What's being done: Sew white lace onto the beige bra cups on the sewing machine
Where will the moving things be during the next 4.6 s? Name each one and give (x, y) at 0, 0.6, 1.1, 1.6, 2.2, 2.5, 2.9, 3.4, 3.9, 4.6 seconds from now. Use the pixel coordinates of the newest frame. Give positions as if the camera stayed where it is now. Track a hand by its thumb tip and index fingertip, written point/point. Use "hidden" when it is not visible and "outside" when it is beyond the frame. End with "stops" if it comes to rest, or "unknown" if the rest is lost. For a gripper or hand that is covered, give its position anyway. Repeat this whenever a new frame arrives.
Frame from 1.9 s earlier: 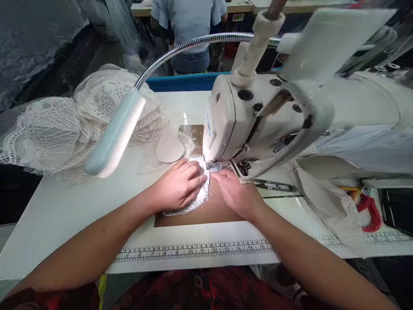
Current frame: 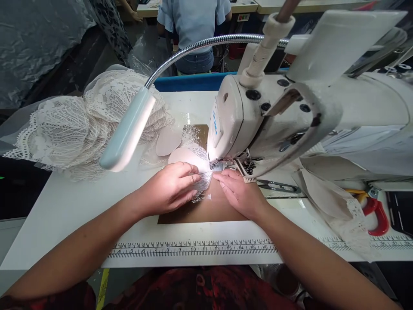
left hand: (196, 192)/(203, 181) (188, 180)/(180, 192) (185, 203)/(197, 203) (199, 190)/(210, 182) (202, 187)/(210, 175) (198, 193)/(207, 187) (196, 194)/(207, 191) (193, 194)/(207, 194) (196, 194)/(207, 193) (202, 183)/(210, 173)
right hand: (224, 183)/(211, 176) (216, 190)/(202, 186) (220, 186)/(208, 181) (223, 189)/(210, 181) (224, 184)/(210, 176) (222, 195)/(207, 192) (222, 198)/(207, 195) (222, 199)/(208, 196) (221, 198)/(207, 194) (222, 193)/(211, 190)

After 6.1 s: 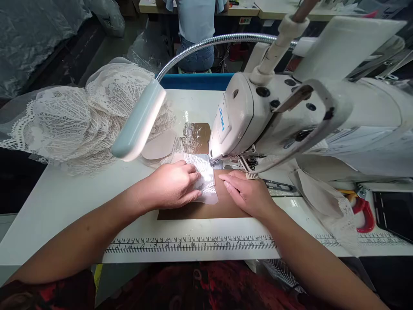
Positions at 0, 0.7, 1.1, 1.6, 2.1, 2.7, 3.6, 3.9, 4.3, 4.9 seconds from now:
beige bra cup with white lace: (197, 179) (196, 178) (196, 176) (193, 170) (188, 163) (184, 157) (200, 222) (199, 217) (201, 226) (208, 228)
black thread snips: (277, 186) (277, 186) (277, 186) (277, 186) (277, 186) (277, 186) (266, 184) (252, 187) (227, 193) (227, 194)
left hand: (200, 192)/(198, 179) (202, 185)/(209, 180) (201, 184)/(209, 176) (200, 181)/(210, 173) (198, 180)/(211, 175) (196, 167)/(208, 162) (204, 238)/(216, 227) (203, 197)/(206, 169) (211, 199)/(211, 197) (215, 201)/(211, 205)
right hand: (228, 182)/(219, 177) (225, 199)/(214, 196) (225, 197)/(214, 194) (223, 193)/(213, 188) (223, 186)/(212, 180) (222, 182)/(210, 171) (275, 188)/(263, 179) (245, 195)/(232, 179) (221, 198)/(213, 189) (216, 194)/(214, 194)

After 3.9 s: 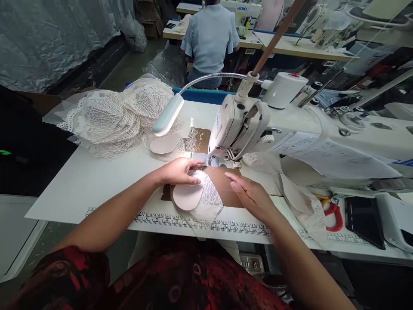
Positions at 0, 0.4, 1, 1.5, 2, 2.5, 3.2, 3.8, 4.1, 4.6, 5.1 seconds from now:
beige bra cup with white lace: (196, 196) (197, 199) (206, 198) (230, 209) (226, 201) (207, 205) (205, 206) (223, 209) stops
beige bra cup with white lace: (165, 144) (165, 144) (165, 144) (165, 144) (165, 144) (165, 144) (174, 155) (178, 181) (182, 193) (186, 201) (186, 204)
black thread snips: (241, 180) (220, 179) (221, 179) (224, 183) (232, 186) (222, 184) (225, 182) (211, 174) (202, 172) (210, 171) (206, 177)
left hand: (200, 182)/(205, 163) (206, 182)/(207, 183) (209, 185)/(206, 190) unknown
right hand: (234, 183)/(225, 173) (214, 183)/(209, 178) (211, 180)/(209, 181) (209, 193)/(211, 189) (214, 189)/(210, 186) (216, 182)/(211, 177) (210, 187)/(208, 174) (203, 184)/(201, 171) (197, 179)/(205, 187) (212, 173)/(205, 171) (200, 181)/(198, 179)

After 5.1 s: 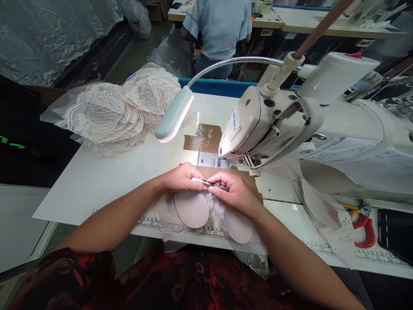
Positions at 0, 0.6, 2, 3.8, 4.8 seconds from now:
black thread snips: (217, 185) (217, 189) (210, 181) (318, 207) (226, 228)
left hand: (210, 189)/(200, 194) (189, 189)/(187, 187) (210, 189)/(197, 193) (120, 144)/(117, 127) (179, 213)/(182, 204)
right hand: (209, 187)/(207, 185) (208, 191)/(208, 196) (207, 183)/(205, 182) (306, 205)/(314, 196) (234, 234)/(216, 219)

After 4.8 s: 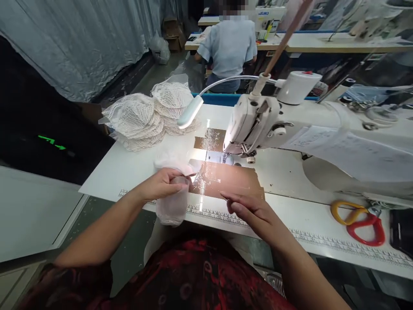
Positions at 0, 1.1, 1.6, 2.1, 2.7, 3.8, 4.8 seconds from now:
black thread snips: (226, 197) (290, 192) stops
beige bra cup with white lace: (174, 158) (201, 158) (202, 184) (234, 195) (213, 208) (213, 204) (207, 205)
beige bra cup with white lace: (172, 200) (134, 176) stops
left hand: (189, 186)/(192, 184) (192, 158)/(193, 147) (202, 217)/(208, 196) (204, 236)/(219, 209) (197, 227)/(202, 229) (205, 194)/(201, 206) (208, 207)/(208, 199)
right hand: (232, 204)/(219, 197) (247, 192)/(242, 184) (218, 188)/(212, 189) (232, 230)/(222, 229) (237, 199)/(237, 199) (219, 208)/(219, 215) (212, 203)/(218, 210)

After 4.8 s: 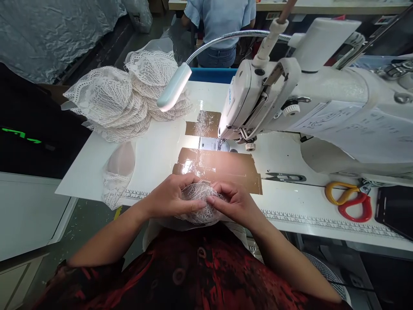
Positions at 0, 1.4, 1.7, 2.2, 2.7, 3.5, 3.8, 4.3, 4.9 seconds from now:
beige bra cup with white lace: (201, 203) (190, 174) (196, 150) (206, 165) (204, 150) (205, 145) (194, 149) (164, 165) (164, 165)
beige bra cup with white lace: (119, 172) (119, 172) (119, 172) (119, 172) (119, 172) (119, 172) (119, 172) (119, 172) (180, 197)
left hand: (203, 203)/(202, 193) (183, 157)/(179, 162) (204, 153)/(201, 159) (221, 161)/(219, 164) (216, 152)/(220, 149) (213, 150)/(218, 141) (202, 150)/(202, 143) unknown
right hand: (207, 197)/(213, 203) (234, 174)/(230, 173) (238, 163)/(232, 164) (227, 167)/(220, 169) (230, 162)/(219, 155) (229, 162)/(218, 152) (227, 160)/(218, 153) (225, 170)/(220, 168) (189, 212)/(182, 187)

